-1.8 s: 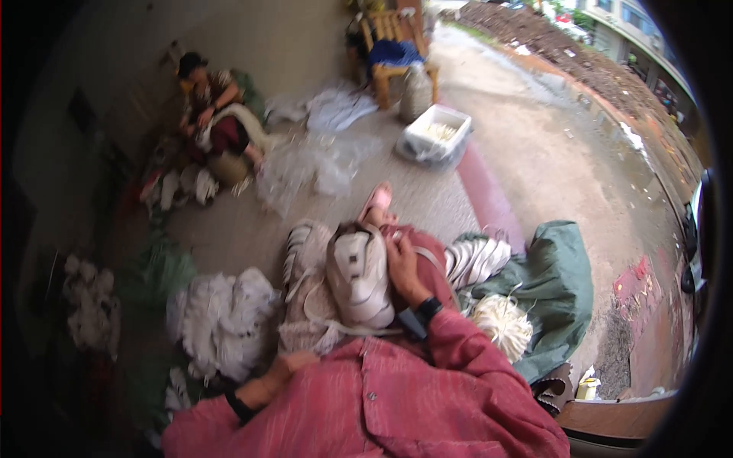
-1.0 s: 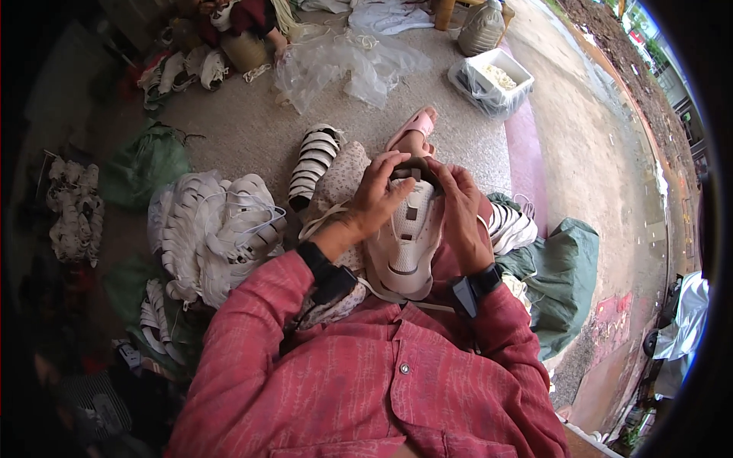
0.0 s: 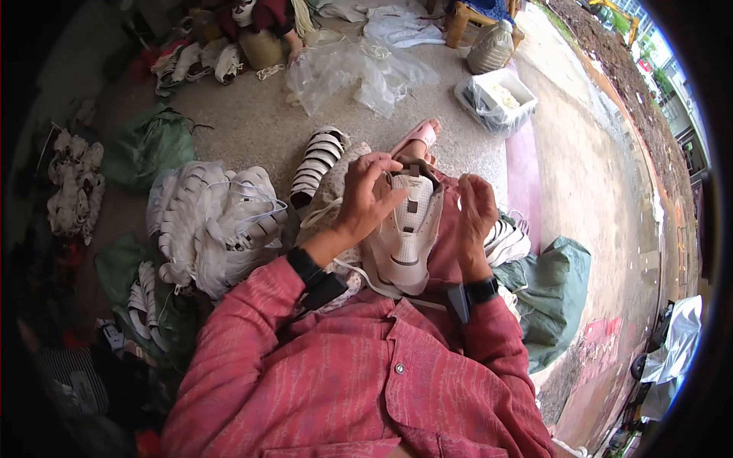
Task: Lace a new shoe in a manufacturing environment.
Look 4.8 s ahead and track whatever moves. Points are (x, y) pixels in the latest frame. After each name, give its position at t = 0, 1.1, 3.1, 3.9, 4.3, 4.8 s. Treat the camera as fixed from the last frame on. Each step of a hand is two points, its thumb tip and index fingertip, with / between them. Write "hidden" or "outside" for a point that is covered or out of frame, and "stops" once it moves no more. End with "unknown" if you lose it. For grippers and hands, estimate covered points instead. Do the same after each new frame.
flat cream shoelace: (364, 275) (415, 232) (410, 232) (387, 225) (403, 229) (405, 230)
left hand: (401, 190)/(395, 174) (403, 233)/(404, 225) (400, 244)/(398, 216) (316, 212)/(313, 211) (307, 192)/(324, 190) (266, 215)/(270, 200)
right hand: (466, 182)/(464, 177) (426, 247)/(422, 236) (421, 241)/(418, 233) (416, 248)/(421, 227) (445, 263)/(447, 265) (601, 309)/(600, 309)

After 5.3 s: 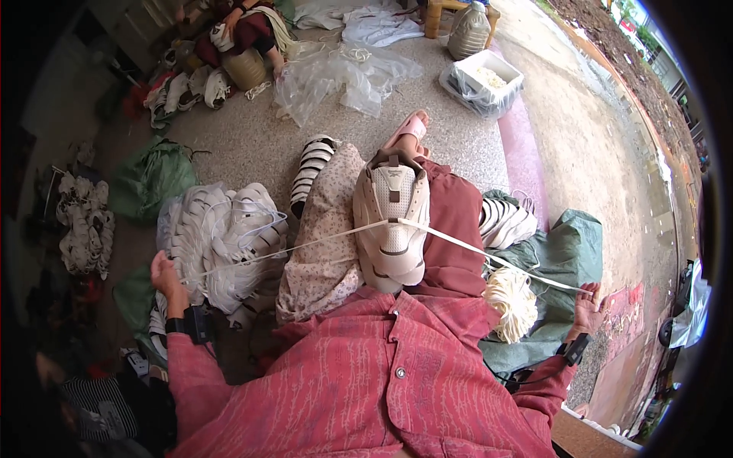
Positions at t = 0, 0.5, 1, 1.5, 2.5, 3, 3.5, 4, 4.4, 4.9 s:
flat cream shoelace: (393, 221) (393, 221) (408, 225) (406, 226) (412, 214) (380, 222) (388, 224) (391, 226) (398, 222) (407, 227)
left hand: (163, 256)/(160, 249) (142, 243)/(139, 231) (400, 220)/(405, 212) (400, 223)/(406, 213) (406, 218)/(408, 212) (368, 182)/(372, 181) (376, 233)/(379, 241) (380, 224)/(375, 229) (381, 219)/(381, 200) (378, 228)/(379, 213)
right hand: (606, 296)/(599, 283) (569, 262)/(566, 256) (434, 219)/(431, 219) (417, 231)/(415, 236) (415, 230)/(418, 212) (412, 219)/(417, 212) (406, 219)/(407, 211) (406, 215)/(409, 211) (403, 202)/(402, 195) (396, 213)/(386, 212)

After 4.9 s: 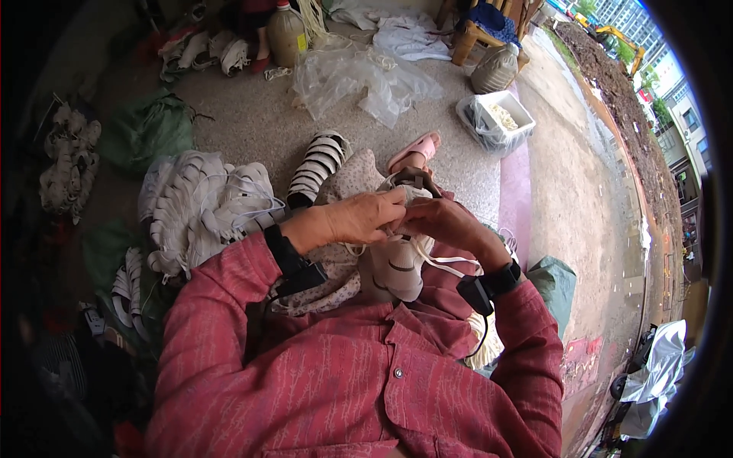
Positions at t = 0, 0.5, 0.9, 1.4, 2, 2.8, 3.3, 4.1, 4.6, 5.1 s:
white and beige sneaker: (397, 243) (397, 241) (398, 237) (398, 236) (401, 235) (402, 230) (405, 224) (407, 234) stops
flat cream shoelace: (417, 245) (417, 245) (420, 230) (421, 231) (419, 233) (423, 230) (443, 223) (450, 225) (424, 229) (440, 226)
left hand: (388, 239)/(394, 225) (395, 237)/(393, 222) (409, 239)/(399, 224) (411, 220)/(416, 215) (420, 230)/(408, 235) (417, 258)/(423, 238) (398, 295)/(424, 269) (420, 232)/(428, 185) (421, 246)/(428, 194) (424, 251)/(433, 199)
right hand: (409, 230)/(400, 226) (408, 234)/(401, 228) (441, 197)/(436, 195) (427, 202)/(423, 200) (421, 210)/(418, 204) (433, 205)/(429, 208) (594, 117)/(590, 109) (588, 160)/(576, 153) (430, 190)/(433, 187) (460, 165)/(457, 170)

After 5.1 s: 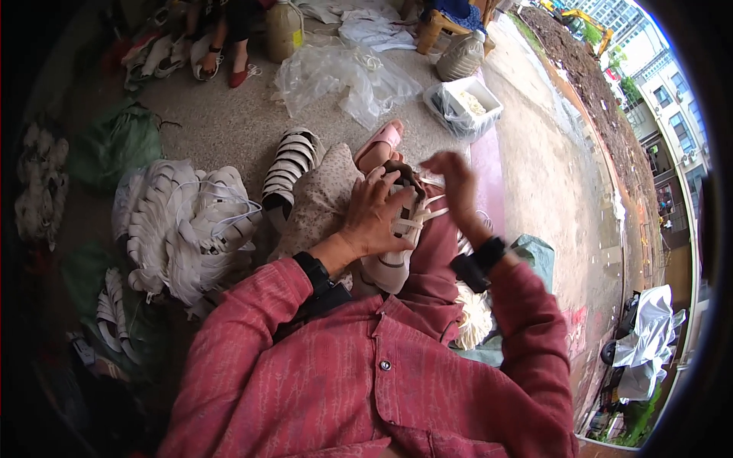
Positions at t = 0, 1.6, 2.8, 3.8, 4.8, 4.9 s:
flat cream shoelace: (421, 215) hidden (411, 226) (412, 222) (396, 228) (395, 227)
left hand: (408, 241)/(413, 189) (417, 260)/(413, 254) (387, 231)/(389, 220) (394, 234)/(392, 224) (349, 218)/(342, 216) (360, 212)/(357, 205)

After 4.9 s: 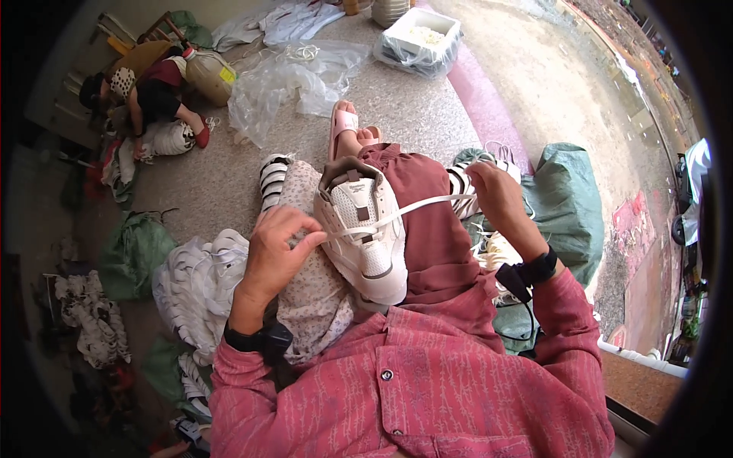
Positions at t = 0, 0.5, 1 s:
flat cream shoelace: (383, 222) (386, 234) (386, 237)
left hand: (322, 240)/(316, 233) (373, 225)/(373, 216) (375, 232)/(375, 225)
right hand: (474, 178)/(468, 169) (403, 231)/(401, 229) (402, 233)/(399, 235)

